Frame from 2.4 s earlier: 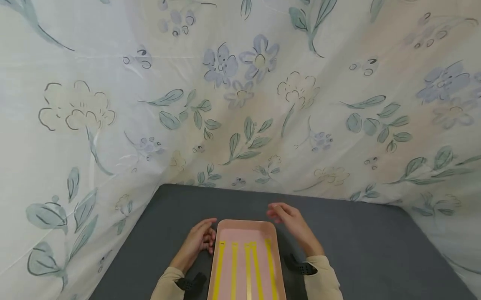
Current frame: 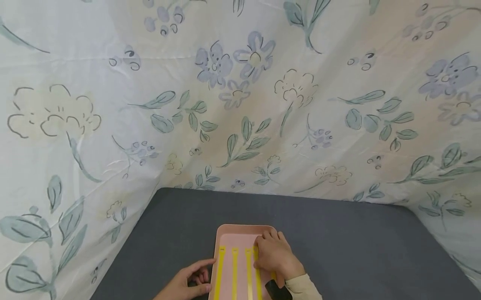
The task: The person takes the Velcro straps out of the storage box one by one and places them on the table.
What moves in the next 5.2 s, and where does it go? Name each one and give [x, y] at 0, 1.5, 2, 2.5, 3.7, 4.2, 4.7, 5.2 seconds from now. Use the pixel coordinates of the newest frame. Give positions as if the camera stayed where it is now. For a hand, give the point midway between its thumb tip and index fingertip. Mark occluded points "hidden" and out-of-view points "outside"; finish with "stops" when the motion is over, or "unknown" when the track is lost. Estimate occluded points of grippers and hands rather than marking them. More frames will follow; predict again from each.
yellow Velcro strap: [259, 278] [261, 267] [260, 261] [257, 250] [263, 241] [266, 234] [262, 239] [260, 241]
yellow Velcro strap: [273, 275] [273, 275] [272, 275] [262, 272] stops
right hand: [256, 259] [256, 245] [255, 236] [258, 231] [265, 222] [269, 214] [263, 222] [260, 224]

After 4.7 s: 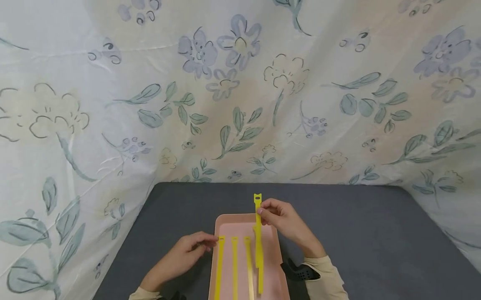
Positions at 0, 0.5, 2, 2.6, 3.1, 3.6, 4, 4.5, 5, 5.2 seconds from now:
yellow Velcro strap: [259, 232] [256, 234] [274, 246] [257, 241] [257, 241] [270, 234] [269, 236] [270, 240] [279, 240] [281, 236]
yellow Velcro strap: [261, 262] [260, 263] [281, 279] [264, 269] [263, 265] stops
left hand: [215, 242] [234, 237] [261, 259] [258, 233] [255, 252] [258, 253] [229, 249] [215, 259] stops
right hand: [259, 214] [257, 216] [273, 214] [255, 222] [255, 223] [273, 213] [271, 213] [271, 213] [278, 211] [280, 208]

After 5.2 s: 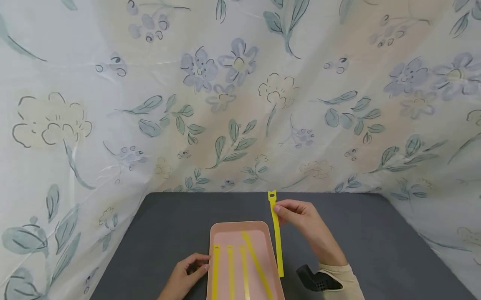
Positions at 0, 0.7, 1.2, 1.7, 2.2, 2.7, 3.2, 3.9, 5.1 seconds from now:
yellow Velcro strap: [277, 235] [310, 237] [316, 244] [311, 256] [301, 261] [297, 263] [296, 264] [297, 265] [300, 266]
right hand: [275, 209] [305, 209] [311, 216] [304, 228] [295, 236] [292, 242] [292, 243] [295, 245] [298, 245]

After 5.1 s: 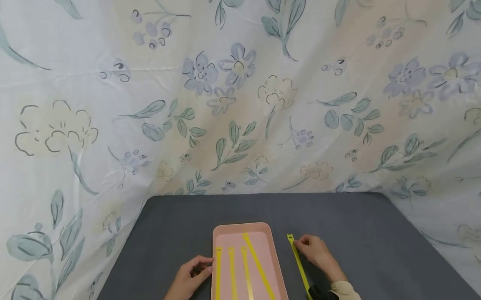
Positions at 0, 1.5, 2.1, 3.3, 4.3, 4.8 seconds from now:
right hand: [298, 247] [300, 243] [293, 235] [262, 253] stops

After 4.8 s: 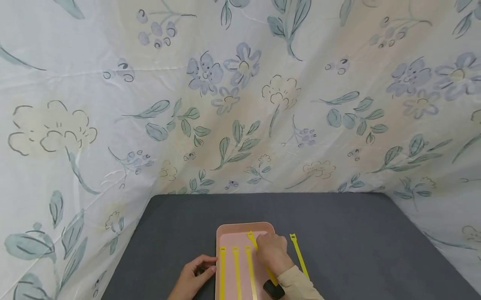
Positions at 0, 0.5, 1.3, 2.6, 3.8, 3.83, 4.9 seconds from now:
yellow Velcro strap: [265, 263] [266, 264] [260, 266] [262, 257] [268, 232] [268, 231] [297, 210]
right hand: [263, 251] [262, 251] [259, 254] [261, 251] [265, 221] [266, 220] [296, 199]

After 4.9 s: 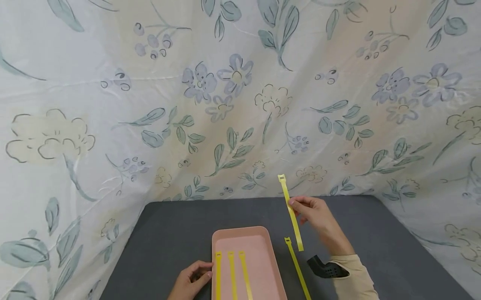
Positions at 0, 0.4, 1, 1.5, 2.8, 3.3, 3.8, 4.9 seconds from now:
yellow Velcro strap: [292, 213] [309, 217] [323, 228] [319, 244] [314, 262] [312, 264] [311, 263] [311, 259]
right hand: [290, 203] [308, 207] [319, 218] [316, 233] [312, 251] [310, 253] [310, 254] [308, 234]

